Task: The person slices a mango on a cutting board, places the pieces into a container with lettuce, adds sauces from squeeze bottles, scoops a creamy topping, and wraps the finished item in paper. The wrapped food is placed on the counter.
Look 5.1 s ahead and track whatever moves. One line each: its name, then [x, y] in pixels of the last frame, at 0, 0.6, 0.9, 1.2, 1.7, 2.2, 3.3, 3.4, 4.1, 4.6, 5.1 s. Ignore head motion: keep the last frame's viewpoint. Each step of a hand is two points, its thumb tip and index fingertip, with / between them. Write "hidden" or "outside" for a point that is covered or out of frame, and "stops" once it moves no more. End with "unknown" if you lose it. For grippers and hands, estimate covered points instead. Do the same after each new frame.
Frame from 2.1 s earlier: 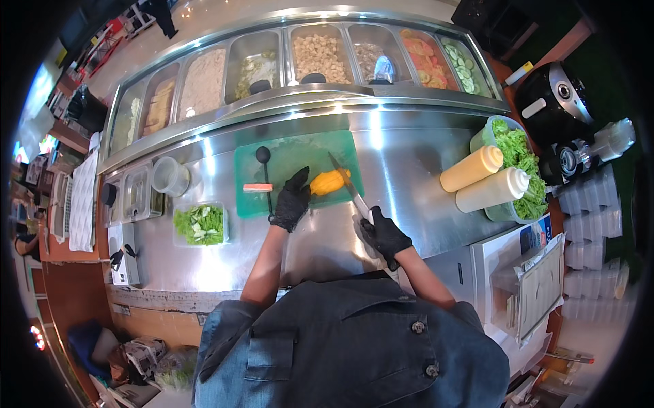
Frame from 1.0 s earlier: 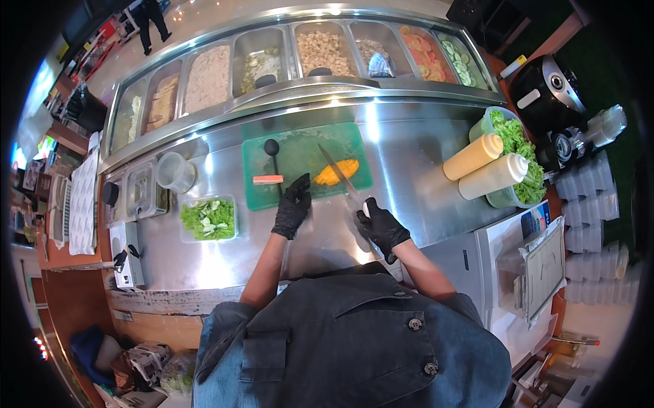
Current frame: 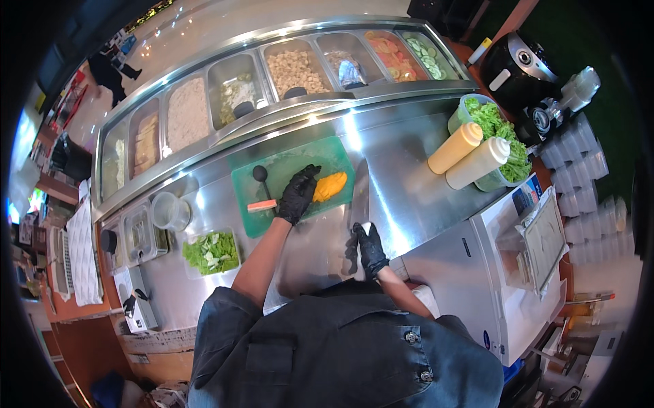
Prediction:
yellow mango pieces: [329, 187] [320, 170] [292, 167] [244, 200] [214, 246] [223, 250] [222, 258] stops
white-handled knife: [362, 202] [316, 221] [306, 190] [360, 174] [345, 186] [360, 189] [342, 191] [341, 189] [324, 174] stops
pink and white crab stick: [262, 205] [262, 205] [262, 205] [262, 205] [262, 205] [262, 205] [262, 205] [262, 205] [293, 232] [301, 299] [294, 369]
left hand: [314, 182]/[317, 169] [330, 170]/[327, 154] [282, 156]/[291, 146] [231, 194]/[236, 178] [192, 229]/[206, 225] [209, 232]/[213, 228] [226, 227]/[226, 217] [234, 223]/[233, 213] [300, 234]/[292, 233] [306, 295]/[298, 287] [295, 379]/[302, 360]
right hand: [356, 227]/[356, 229] [306, 223]/[314, 222] [313, 231]/[318, 215] [363, 210]/[364, 206] [352, 214]/[353, 213] [363, 215]/[365, 213] [367, 214]/[360, 196] [367, 211]/[360, 193] [292, 229]/[286, 220] [284, 292]/[276, 293] [297, 367]/[292, 369]

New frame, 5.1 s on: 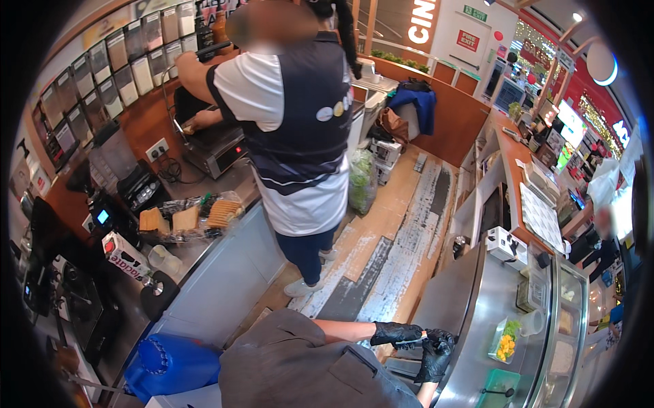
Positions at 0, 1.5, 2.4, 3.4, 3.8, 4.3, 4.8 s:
pink and white crab stick: [422, 335] [387, 337] [393, 339] [417, 318] [417, 312] [407, 316] [401, 309]
left hand: [424, 332]/[418, 344] [400, 318]/[409, 331] [400, 314]/[415, 320] [417, 307]/[423, 298] [414, 300]/[421, 298] [411, 302]/[419, 300] [404, 310]/[409, 304]
right hand: [423, 340]/[429, 337] [403, 333]/[408, 327] [526, 398]/[530, 398] [402, 317]/[404, 314] [401, 317]/[400, 319] [406, 319]/[407, 319] [393, 316]/[397, 310]

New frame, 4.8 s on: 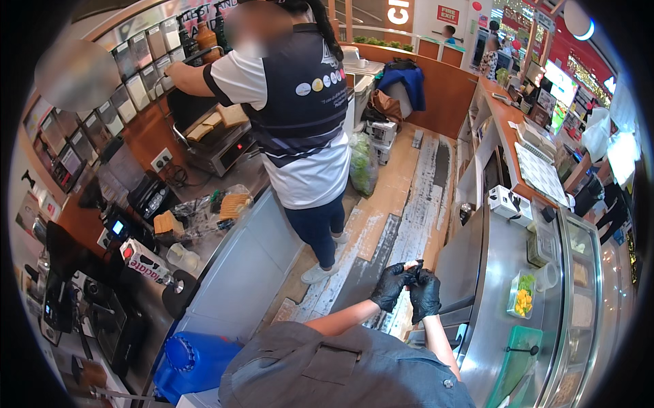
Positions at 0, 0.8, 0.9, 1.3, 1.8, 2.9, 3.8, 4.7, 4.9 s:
pink and white crab stick: [411, 266] [402, 271] [402, 273] [402, 269] [404, 272] [418, 270] [425, 259] [511, 278] [529, 281]
left hand: [415, 269]/[420, 264] [411, 270]/[413, 271] [407, 267]/[410, 268] [407, 270]/[414, 269] [405, 272]/[409, 270] [412, 262]/[417, 261] [420, 259]/[428, 258] [505, 279]/[506, 280] [524, 280]/[523, 283]
right hand: [406, 277]/[409, 271] [403, 279]/[402, 276] [405, 278]/[405, 275] [408, 274]/[402, 276] [407, 275]/[408, 274] [421, 270]/[420, 273] [425, 263]/[424, 263] [505, 280]/[504, 281] [523, 282]/[520, 290]

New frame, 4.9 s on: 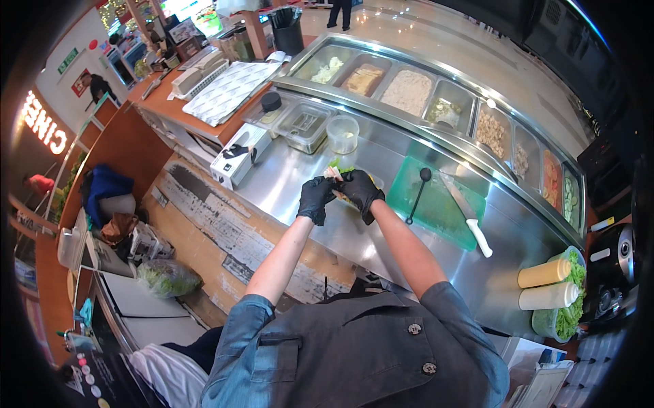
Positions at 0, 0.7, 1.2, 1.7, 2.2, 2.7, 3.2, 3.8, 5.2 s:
pink and white crab stick: [334, 175] [340, 168] [342, 172] [334, 180] [350, 222] stops
clear salad container with lettuce: [353, 182] [353, 182] [353, 182] [353, 182] [353, 182] [353, 182] [366, 195] [359, 214] [359, 214]
white sauce squeeze bottle: [548, 297] [548, 297] [548, 297] [548, 297] [548, 297] [548, 297] [555, 299] [534, 224] [492, 184]
left hand: [331, 180]/[334, 181] [337, 178]/[340, 161] [340, 174]/[345, 168] [339, 172]/[345, 163] [337, 171]/[343, 163] [325, 178]/[321, 169] [350, 188]/[345, 179] [328, 189]/[323, 175] [322, 216]/[322, 209]
right hand: [333, 184]/[341, 185] [346, 180]/[356, 179] [353, 179]/[358, 178] [350, 180]/[355, 179] [368, 173]/[367, 165] [460, 225]/[466, 224] [538, 298]/[544, 285] [526, 241]/[538, 216] [468, 189]/[494, 178]

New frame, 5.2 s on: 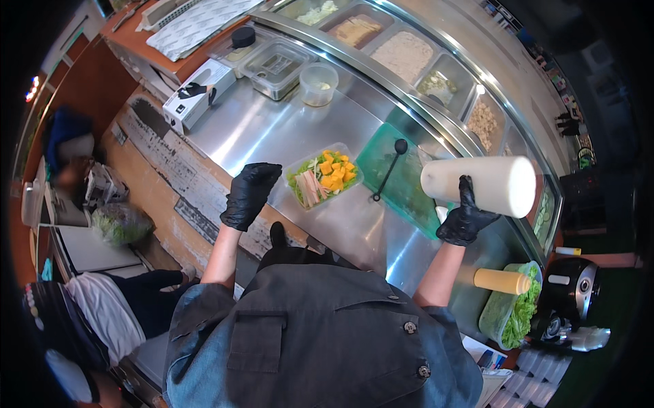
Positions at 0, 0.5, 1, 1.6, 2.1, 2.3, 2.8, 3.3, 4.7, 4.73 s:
white-handled knife: [440, 211] [440, 211] [440, 211] [440, 211] [440, 211] [440, 211] [440, 211] [440, 211] [432, 192] [431, 190]
white sauce squeeze bottle: [477, 185] [451, 184] [372, 149] [375, 138] [389, 137] [395, 116] [420, 133] [401, 116] [494, 307] [494, 307]
left hand: [277, 177]/[278, 169] [243, 180]/[244, 172] [346, 157]/[341, 113] [366, 161]/[360, 117] [379, 153]/[371, 114] [385, 139]/[377, 99] [405, 151]/[398, 110] [393, 134]/[391, 81] [223, 164]/[234, 165] [222, 168]/[233, 169]
right hand: [449, 180]/[480, 177] [444, 173]/[469, 171] [359, 167]/[369, 139] [357, 158]/[368, 138] [369, 149]/[382, 124] [374, 140]/[394, 113] [396, 145]/[416, 116] [379, 135]/[396, 114] [444, 234]/[452, 222] [441, 232]/[448, 219]

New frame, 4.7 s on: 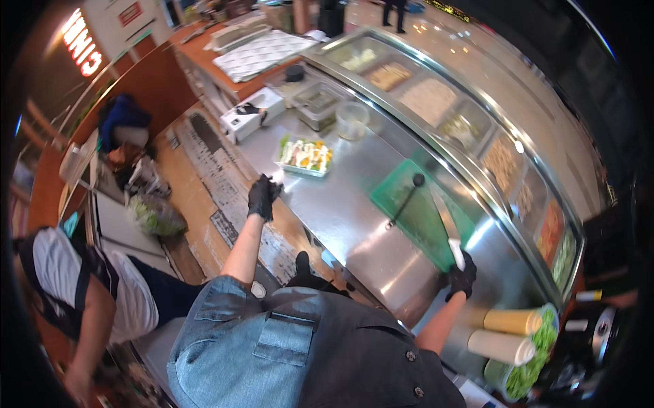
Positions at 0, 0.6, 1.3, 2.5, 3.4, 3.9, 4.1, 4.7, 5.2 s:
white-handled knife: [449, 226] [461, 213] stops
black measuring scoop: [294, 73] [294, 73] [294, 73] [294, 73] [307, 71] [296, 77] [292, 86] [294, 82] [294, 79]
clear plastic tub lid: [290, 84] [290, 84] [290, 84] [290, 84] [289, 70] [299, 57] [297, 57] [301, 58] [302, 59]
left hand: [262, 176]/[271, 179] [289, 209]/[299, 201] [190, 182]/[200, 172] [232, 88]/[238, 86] [275, 79]/[293, 65] [297, 51]/[301, 52] stops
right hand: [455, 267]/[463, 256] [318, 211]/[315, 205] [215, 222]/[216, 208] [248, 106]/[257, 91] [303, 80]/[307, 85] [294, 92]/[297, 93] [291, 99]/[293, 101] [294, 95]/[295, 98] [294, 92]/[297, 94]

